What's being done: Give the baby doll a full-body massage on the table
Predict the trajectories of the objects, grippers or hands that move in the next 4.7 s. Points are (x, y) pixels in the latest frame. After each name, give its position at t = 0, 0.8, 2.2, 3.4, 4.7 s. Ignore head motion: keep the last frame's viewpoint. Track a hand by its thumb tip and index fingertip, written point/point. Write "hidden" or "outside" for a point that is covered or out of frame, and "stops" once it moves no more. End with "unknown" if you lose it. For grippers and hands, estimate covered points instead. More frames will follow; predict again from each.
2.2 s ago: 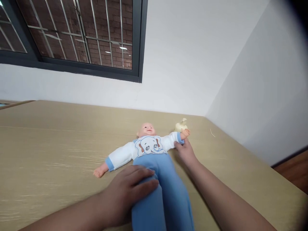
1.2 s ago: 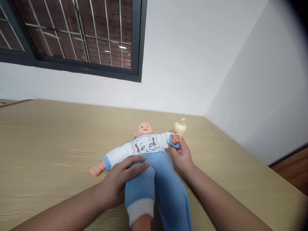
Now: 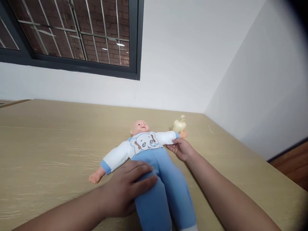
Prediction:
left hand: (143, 193)/(157, 180) (139, 182)/(145, 163) (145, 198)/(162, 196) (144, 175)/(154, 166) (144, 187)/(152, 169)

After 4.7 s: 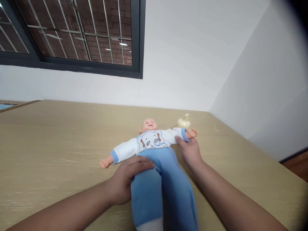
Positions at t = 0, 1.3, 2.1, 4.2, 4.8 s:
left hand: (147, 185)/(156, 167) (149, 195)/(160, 175) (148, 186)/(157, 171) (146, 179)/(152, 160) (153, 174)/(159, 165)
right hand: (176, 136)/(177, 132) (177, 134)/(176, 131) (176, 136)/(177, 132) (177, 138)/(177, 134) (174, 148)/(162, 134)

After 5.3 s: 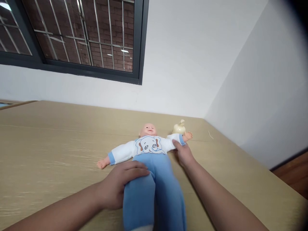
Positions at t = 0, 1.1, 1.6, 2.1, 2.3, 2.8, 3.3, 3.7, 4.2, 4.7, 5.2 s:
baby doll in blue overalls: (151, 157) (150, 156) (147, 155) (145, 155) (143, 153) (142, 152) (142, 151) (144, 149) (136, 152) (134, 158) (134, 161)
left hand: (139, 196)/(151, 174) (130, 169)/(139, 167) (133, 157)/(128, 166) (132, 156)/(129, 164) (131, 153)/(128, 162) (130, 151)/(128, 160) (130, 152)/(129, 156) (128, 152)/(123, 148) (124, 142)/(123, 142) unknown

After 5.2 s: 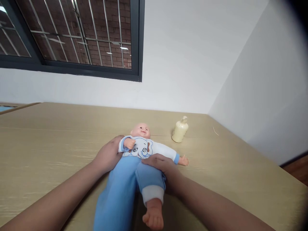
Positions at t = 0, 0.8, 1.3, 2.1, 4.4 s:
left hand: (129, 148)/(131, 143) (124, 146)/(123, 138) (127, 145)/(126, 141) (126, 146)/(129, 142) unknown
right hand: (146, 170)/(141, 162) (138, 216)/(129, 209) (148, 188)/(142, 164) (150, 190)/(142, 168) (147, 219)/(130, 209)

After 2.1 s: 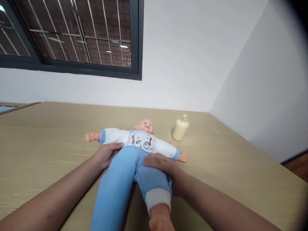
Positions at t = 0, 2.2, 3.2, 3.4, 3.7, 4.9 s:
right hand: (152, 186)/(143, 165) (149, 215)/(132, 205) unknown

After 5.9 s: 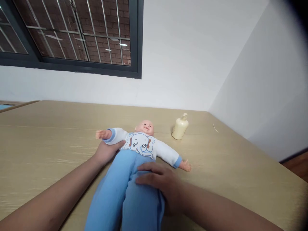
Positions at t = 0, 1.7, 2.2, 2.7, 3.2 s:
left hand: (126, 141)/(121, 137) (126, 142)/(122, 139) (125, 139)/(122, 137) (127, 142)/(124, 140) (130, 150)/(132, 139)
right hand: (148, 213)/(135, 184) (148, 200)/(134, 182) (137, 221)/(125, 215) (149, 186)/(138, 175) (147, 156)/(143, 159)

